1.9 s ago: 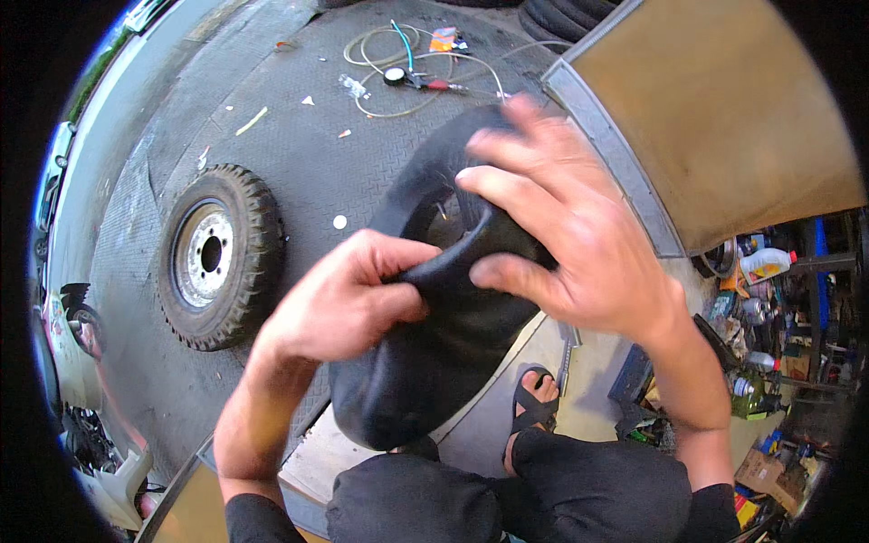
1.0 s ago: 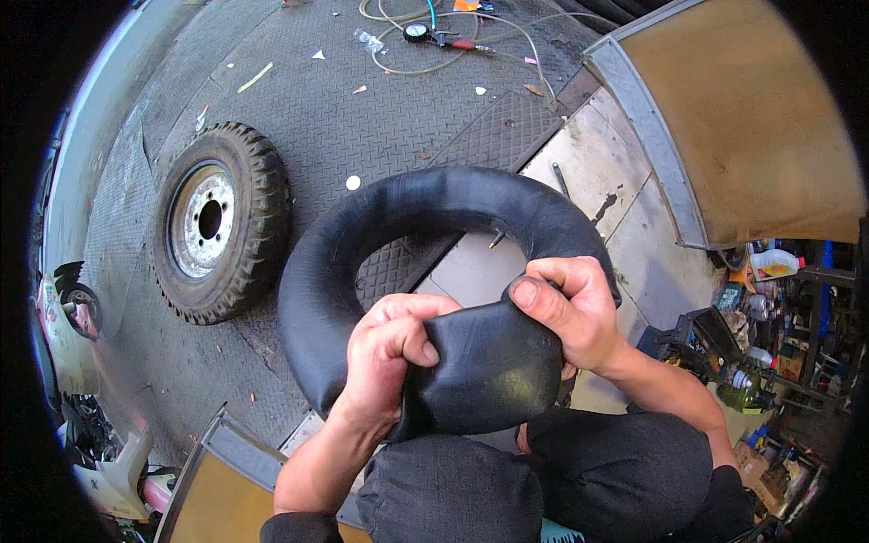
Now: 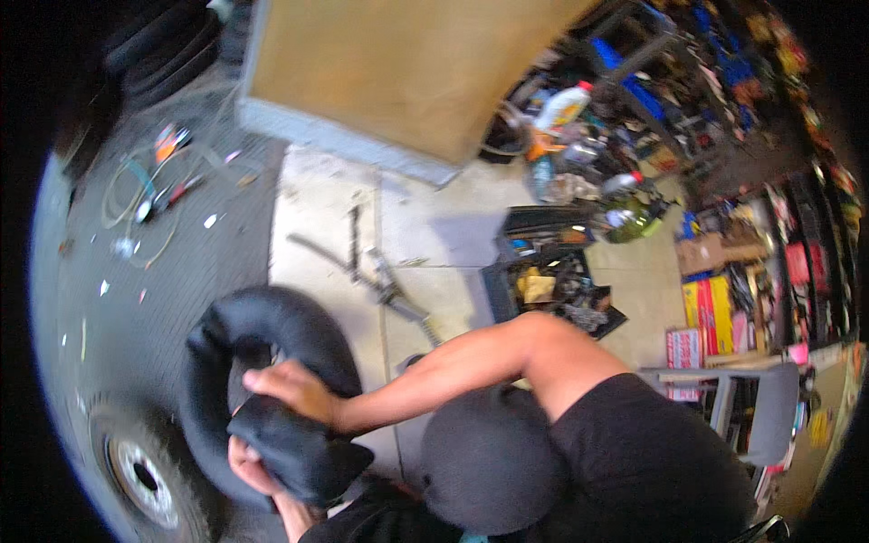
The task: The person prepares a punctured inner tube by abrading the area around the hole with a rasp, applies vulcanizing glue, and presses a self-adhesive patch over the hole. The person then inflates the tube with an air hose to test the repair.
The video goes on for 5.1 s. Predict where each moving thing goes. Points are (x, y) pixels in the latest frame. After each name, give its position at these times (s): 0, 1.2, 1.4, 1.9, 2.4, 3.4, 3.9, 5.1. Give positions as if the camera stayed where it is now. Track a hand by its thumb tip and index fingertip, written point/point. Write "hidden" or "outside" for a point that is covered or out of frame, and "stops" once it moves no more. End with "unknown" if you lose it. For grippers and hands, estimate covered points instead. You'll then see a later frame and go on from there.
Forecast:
black rubber inner tube: (285, 428) (332, 348) (343, 341) (276, 350) (283, 356) (335, 425) (306, 459) (309, 441)
metal rasp: hidden hidden hidden hidden (368, 297) (366, 357) (366, 372) (386, 444)
left hand: (248, 444)/(252, 416) (326, 420)/(322, 382) (351, 417)/(346, 366) (328, 459)/(308, 394) (365, 490)/(342, 418) (377, 526)/(382, 501) (360, 516)/(345, 476) (384, 491)/(365, 455)
right hand: (250, 377)/(261, 413) (543, 239)/(548, 248) (546, 237)/(552, 243) (600, 208)/(596, 212) (313, 372)/(312, 269) (340, 443)/(338, 461) (378, 420)/(369, 366) (423, 482)/(393, 422)

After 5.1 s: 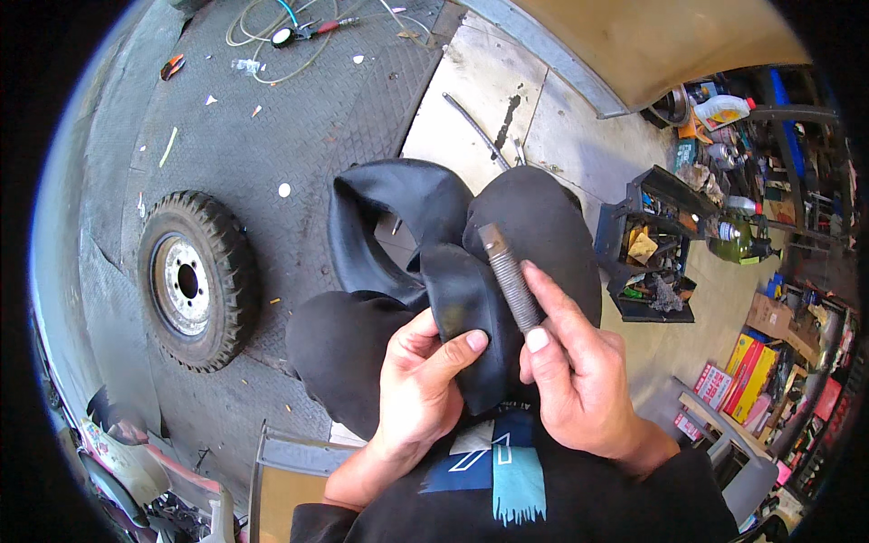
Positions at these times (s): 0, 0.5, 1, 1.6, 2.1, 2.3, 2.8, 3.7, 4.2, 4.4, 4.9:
black rubber inner tube: (437, 265) (445, 259) (419, 259) (421, 253) (428, 263) (428, 264) (428, 264) (438, 270) (437, 266) (443, 262) (438, 254)
metal rasp: (516, 292) (505, 310) (469, 270) (468, 306) (523, 274) (481, 280) (497, 352) (529, 339) (509, 343) (515, 253) (484, 283)
left hand: (484, 338)/(486, 296) (485, 349)/(494, 308) (469, 357)/(479, 314) (462, 355)/(480, 309) (468, 365)/(479, 310) (466, 365)/(482, 317) (473, 376)/(486, 329) (483, 391)/(494, 342) (486, 370)/(490, 319) (486, 370)/(495, 317) (484, 363)/(490, 309)
right hand: (531, 340)/(532, 275) (523, 338)/(519, 273) (500, 329)/(496, 262) (503, 347)/(495, 285) (529, 338)/(527, 272) (523, 342)/(515, 282) (522, 353)/(514, 294) (537, 358)/(536, 293) (534, 375)/(532, 318) (536, 325)/(529, 270) (523, 321)/(510, 263)

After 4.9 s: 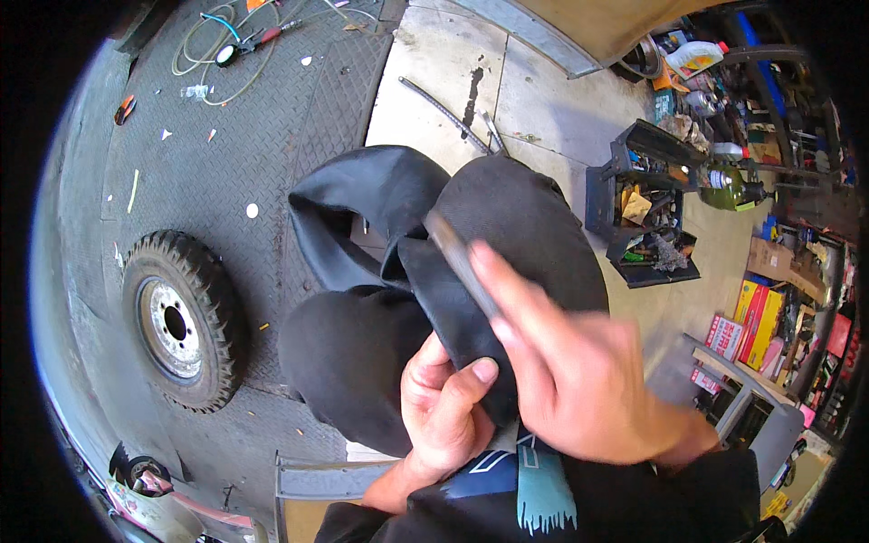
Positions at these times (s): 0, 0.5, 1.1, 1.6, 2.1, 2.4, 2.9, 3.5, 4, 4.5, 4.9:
metal rasp: (471, 281) (533, 303) (509, 288) (466, 237) (466, 336) (468, 346) (520, 281) (523, 218) (470, 299) (520, 330) (475, 327)
left hand: (486, 373)/(484, 309) (488, 372)/(477, 304) (482, 368)/(480, 312) (489, 361)/(479, 301) (494, 377)/(487, 321) (487, 374)/(476, 307) (510, 367)/(501, 310) (507, 362)/(496, 306) (500, 360)/(483, 302) (506, 383)/(494, 314) (500, 384)/(492, 307)
right hand: (525, 318)/(498, 252) (534, 318)/(513, 248) (532, 318)/(502, 248) (527, 307)/(505, 238) (516, 359)/(489, 290) (506, 367)/(482, 298) (531, 338)/(512, 264) (546, 298)/(531, 223) (522, 341)/(497, 272) (548, 339)/(535, 265) (521, 358)/(500, 285)

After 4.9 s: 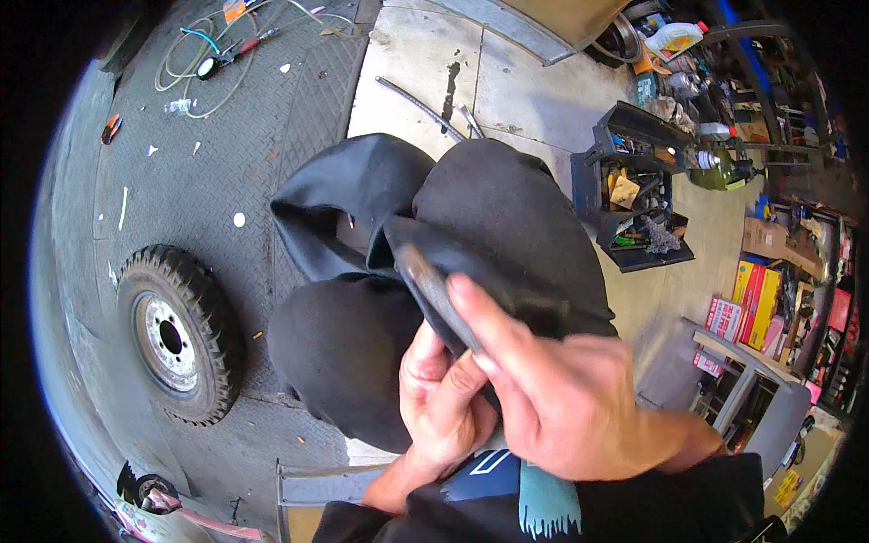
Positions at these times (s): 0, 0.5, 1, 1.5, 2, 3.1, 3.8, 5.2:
black rubber inner tube: (394, 238) (403, 246) (403, 246) (398, 240) (392, 232) (391, 227) (377, 204) (387, 230)
metal rasp: (451, 312) (526, 223) (451, 263) (540, 222) (488, 352) (456, 288) (437, 277) (486, 264)
left hand: (483, 372)/(469, 293) (490, 362)/(468, 295) (492, 369)/(476, 300) (472, 357)/(474, 297) (484, 361)/(467, 306) (490, 345)/(462, 288) (485, 346)/(454, 285) (497, 344)/(471, 279)
right hand: (503, 343)/(472, 267) (531, 289)/(511, 210) (509, 279)/(481, 210) (557, 253)/(544, 197) (526, 373)/(508, 305) (517, 323)/(485, 247) (515, 320)/(479, 254) (514, 314)/(480, 239)

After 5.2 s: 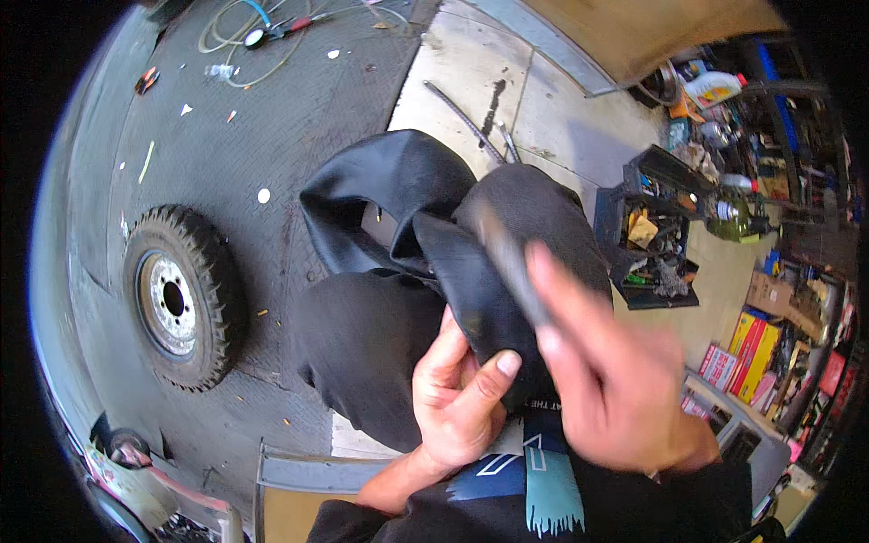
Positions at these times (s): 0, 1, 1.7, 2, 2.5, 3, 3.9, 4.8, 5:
metal rasp: (523, 288) (500, 339) (485, 311) (495, 312) (553, 223) (484, 274) (615, 183) (517, 208) (520, 203)
left hand: (515, 361)/(500, 297) (517, 362)/(501, 294) (513, 359)/(497, 287) (512, 357)/(495, 287) (517, 363)/(491, 287) (516, 372)/(495, 290) (506, 369)/(496, 305) (501, 378)/(517, 317) (505, 374)/(515, 306)
right hand: (539, 337)/(522, 264) (537, 349)/(519, 279) (529, 339)/(515, 272) (529, 337)/(514, 262) (560, 273)/(547, 209) (530, 320)/(515, 250) (617, 217)/(611, 170) (501, 270)/(507, 221) (513, 254)/(516, 205)

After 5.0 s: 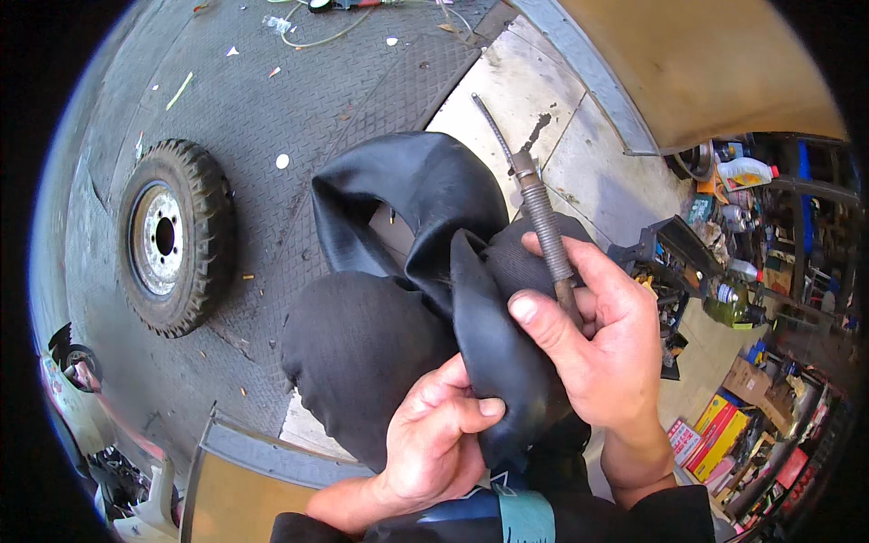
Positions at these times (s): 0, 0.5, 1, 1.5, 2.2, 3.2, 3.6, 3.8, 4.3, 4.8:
black rubber inner tube: (458, 255) (465, 253) (464, 259) (464, 256) (461, 249) (458, 240) (455, 226) (458, 240) (468, 243) (468, 236)
metal rasp: (550, 244) (498, 377) (550, 276) (510, 390) (504, 361) (527, 352) (495, 319) (558, 276) (538, 228) (576, 297)
left hand: (491, 412)/(517, 346) (506, 425)/(515, 371) (503, 411)/(512, 365) (502, 424)/(508, 359) (504, 415)/(502, 330) (499, 400)/(507, 329) (510, 401)/(510, 323) (515, 401)/(512, 317) (504, 391)/(504, 303) (502, 398)/(505, 321)
right hand: (531, 294)/(543, 245) (536, 423)/(530, 371) (559, 378)/(574, 319) (548, 406)/(553, 345) (540, 379)/(544, 319) (557, 363)/(556, 299) (538, 359)/(533, 301) (561, 341)/(562, 278) (560, 276)/(561, 227) (569, 339)/(574, 277)

